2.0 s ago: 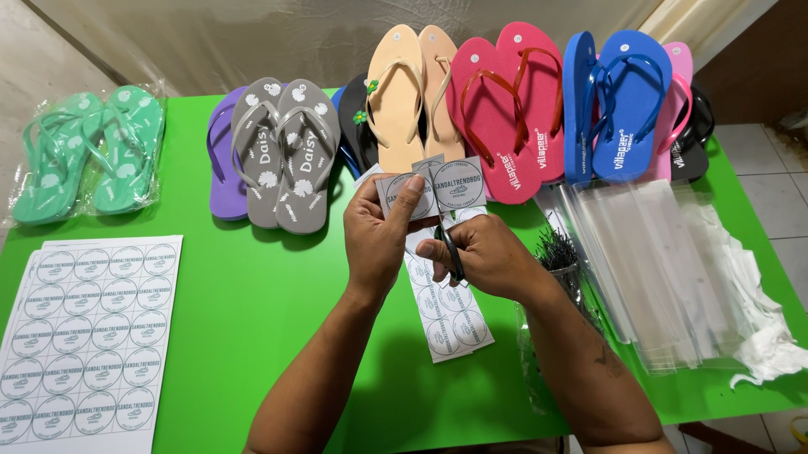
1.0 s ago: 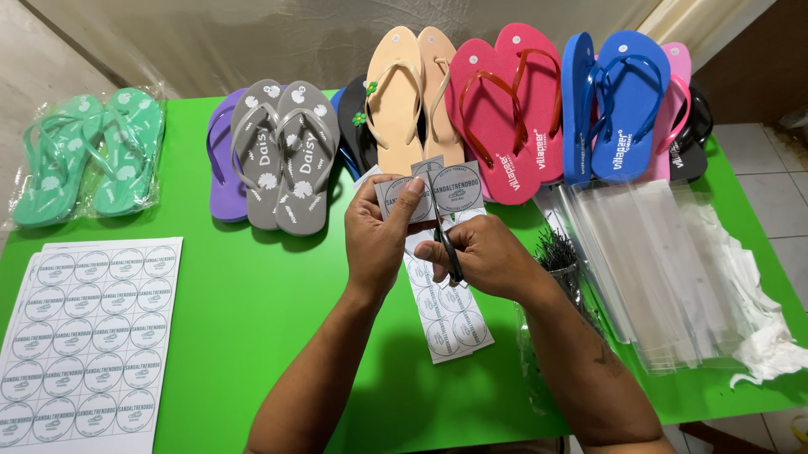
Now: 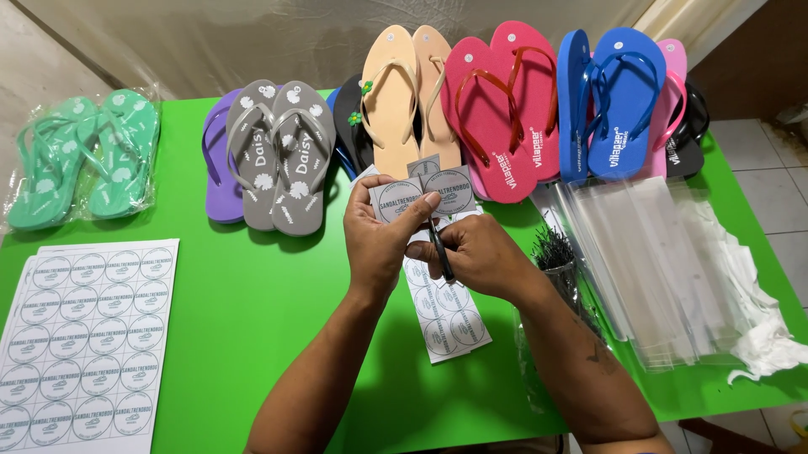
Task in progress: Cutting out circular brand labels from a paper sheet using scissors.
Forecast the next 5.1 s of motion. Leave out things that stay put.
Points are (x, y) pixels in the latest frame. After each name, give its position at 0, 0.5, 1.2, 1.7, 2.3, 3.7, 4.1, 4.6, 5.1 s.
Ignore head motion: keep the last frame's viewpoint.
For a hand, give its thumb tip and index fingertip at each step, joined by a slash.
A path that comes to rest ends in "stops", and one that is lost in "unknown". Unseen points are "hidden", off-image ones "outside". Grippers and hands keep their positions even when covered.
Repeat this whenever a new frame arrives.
black-handled scissors: (436, 237) (433, 237) (527, 183) (511, 185) (509, 188) (492, 191) (494, 191) (510, 184) (508, 187)
square paper label with round logo: (449, 192) (443, 193) (455, 196) (466, 210) (465, 223) stops
square paper label with round logo: (398, 202) (396, 202) (404, 207) (417, 213) (403, 214) (397, 192) (447, 211) (461, 204) (443, 191)
left hand: (436, 196)/(400, 183) (435, 198)/(396, 182) (440, 201)/(411, 187) (455, 214)/(429, 197) (421, 190)/(391, 177) (404, 200)/(369, 156) (451, 226)/(416, 154) (445, 201)/(401, 153) (451, 200)/(444, 202)
right hand: (404, 248)/(432, 278) (406, 250)/(433, 281) (478, 191)/(514, 172) (478, 205)/(510, 180) (501, 211)/(513, 189) (457, 204)/(489, 185) (459, 209)/(490, 184) (465, 194)/(502, 177) (461, 195)/(499, 179)

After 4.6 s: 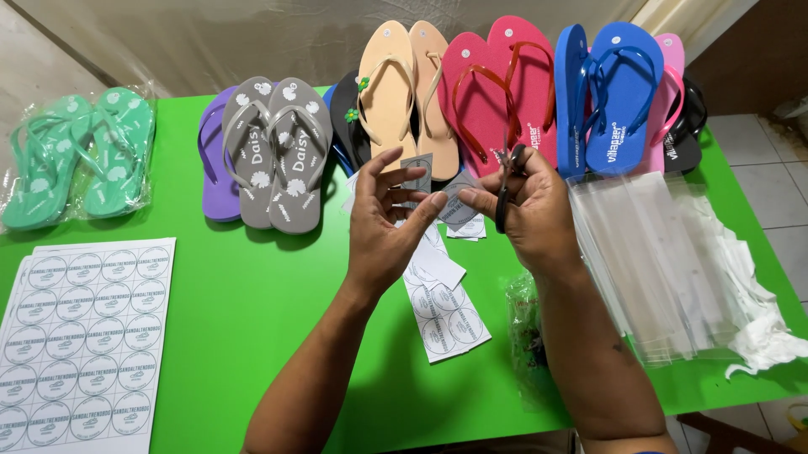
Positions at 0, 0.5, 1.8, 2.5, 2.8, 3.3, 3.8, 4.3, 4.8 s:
black-handled scissors: (508, 180) (506, 183) (451, 234) (449, 231) stops
square paper label with round logo: (458, 201) (440, 187) (409, 174) (416, 177) (418, 177) (416, 177) (414, 176) stops
left hand: (443, 197)/(398, 150) (448, 197)/(442, 199) (414, 178)/(410, 186) (422, 184)/(419, 193) (422, 184)/(420, 193) (422, 184)/(419, 193) (419, 182)/(414, 191) stops
right hand: (462, 191)/(500, 173) (458, 191)/(497, 175) (425, 249)/(432, 268) (420, 247)/(441, 275) (419, 245)/(437, 275) (420, 246)/(434, 278) (415, 244)/(441, 281) (416, 241)/(433, 280) (417, 241)/(434, 280)

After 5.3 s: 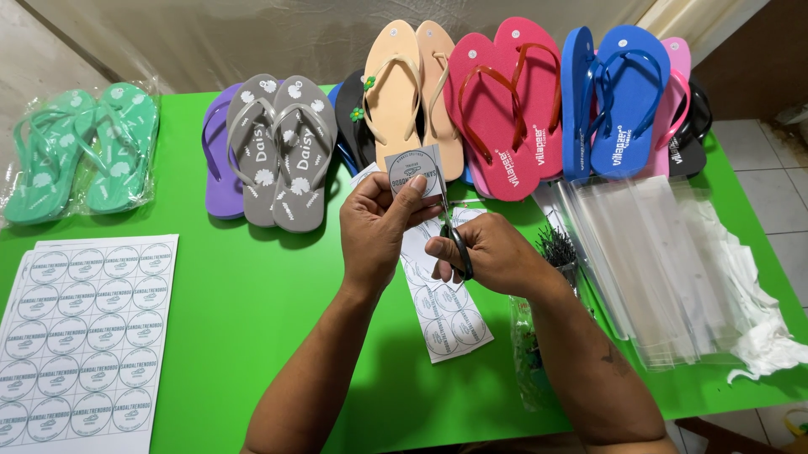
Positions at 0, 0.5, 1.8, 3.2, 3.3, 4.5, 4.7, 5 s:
square paper label with round logo: (414, 174) (413, 174) (410, 188) (410, 189) stops

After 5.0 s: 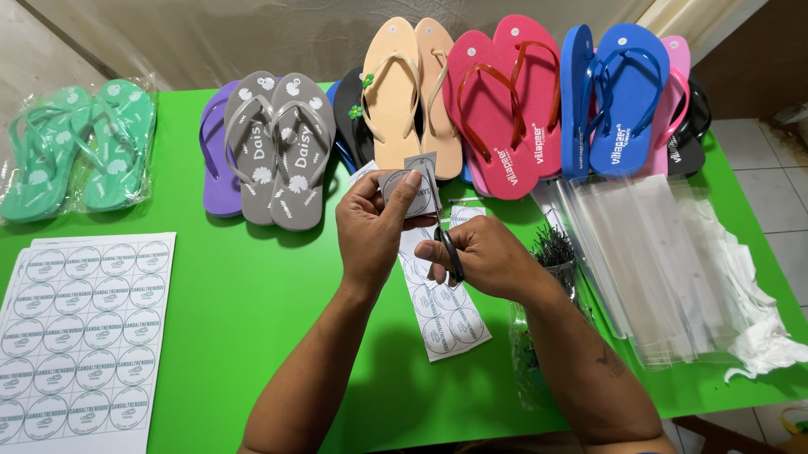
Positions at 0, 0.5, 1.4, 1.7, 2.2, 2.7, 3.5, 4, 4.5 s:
black-handled scissors: (443, 235) (443, 235) (445, 234) (445, 234) (446, 233) (447, 233) (560, 173) (503, 191) (500, 187)
square paper label with round logo: (408, 193) (409, 195) (411, 195) (412, 195) (414, 197) (414, 197) (419, 198) (444, 212) (461, 223)
left hand: (415, 174)/(412, 179) (418, 176)/(415, 181) (420, 178)/(417, 181) (422, 177)/(418, 180) (424, 178)/(420, 180) (424, 177)/(421, 181) (436, 181)/(432, 181) (464, 200)/(456, 195) (401, 169)/(373, 151)
right hand: (413, 245)/(435, 281) (414, 244)/(434, 280) (413, 243)/(433, 280) (415, 244)/(433, 281) (415, 242)/(433, 279) (415, 239)/(434, 278) (526, 156)/(501, 161) (462, 211)/(494, 186) (497, 205)/(506, 188)

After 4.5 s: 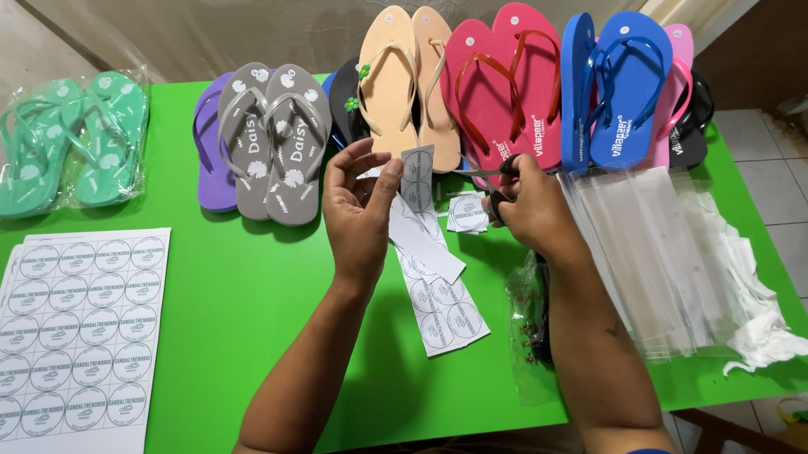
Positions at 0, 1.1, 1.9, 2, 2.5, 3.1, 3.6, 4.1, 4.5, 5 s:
black-handled scissors: (499, 180) (492, 177) (437, 245) (431, 249) (431, 250) (457, 230) (469, 232) (438, 266) (458, 247) (467, 244)
blank white paper strip: (420, 241) (420, 241) (420, 241) (420, 241) (372, 245) (377, 245) (346, 254) (350, 280) (390, 250) (389, 230)
left hand: (397, 163)/(369, 145) (362, 153)/(334, 140) (354, 202)/(331, 192) (353, 216)/(329, 205) (355, 216)/(322, 200) (357, 210)/(340, 201) (313, 210)/(328, 215) (308, 207)/(362, 235) (394, 214)/(395, 212) (383, 211)/(337, 178)
right hand: (495, 198)/(505, 182) (476, 195)/(503, 181) (413, 265)/(449, 237) (413, 272)/(444, 239) (408, 266)/(439, 239) (433, 239)/(469, 220) (434, 233)/(476, 219) (404, 284)/(429, 261) (428, 255)/(455, 242) (434, 250)/(464, 239)

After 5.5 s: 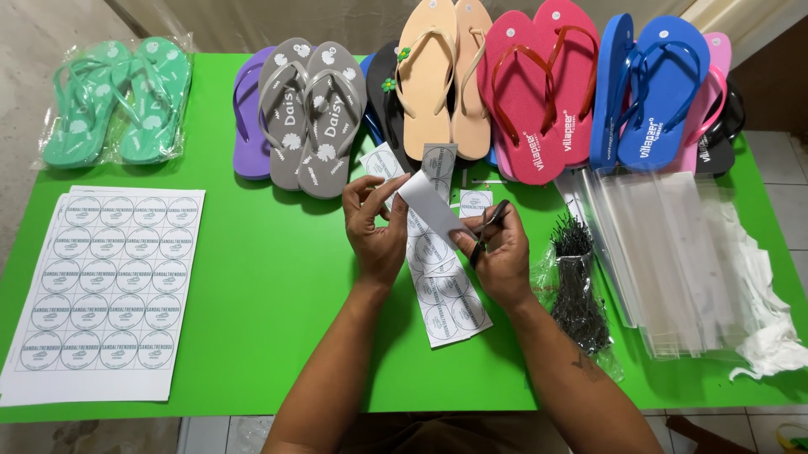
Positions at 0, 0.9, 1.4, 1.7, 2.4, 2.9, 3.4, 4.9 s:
black-handled scissors: (485, 228) (500, 221) (489, 229) (513, 222) (519, 219) (555, 206) (499, 223) (528, 223)
blank white paper strip: (436, 209) (458, 205) (450, 206) (459, 223) (460, 221) (509, 236) hidden hidden
paper strip of round logo labels: (408, 208) (408, 208) (408, 208) (408, 208) (408, 208) (408, 208) (409, 207) (485, 216)
left hand: (401, 192)/(401, 176) (446, 218)/(451, 204) (448, 210)/(453, 208) (449, 224)/(457, 221) (443, 216)/(439, 220) (466, 235)/(457, 238) (395, 191)/(386, 182) (416, 207)/(403, 210)
right hand: (448, 235)/(478, 223) (459, 222)/(496, 214) (452, 227)/(483, 220) (465, 218)/(502, 209) (484, 210)/(515, 210) (526, 202)/(557, 198) (467, 222)/(496, 210) (496, 209)/(521, 212)

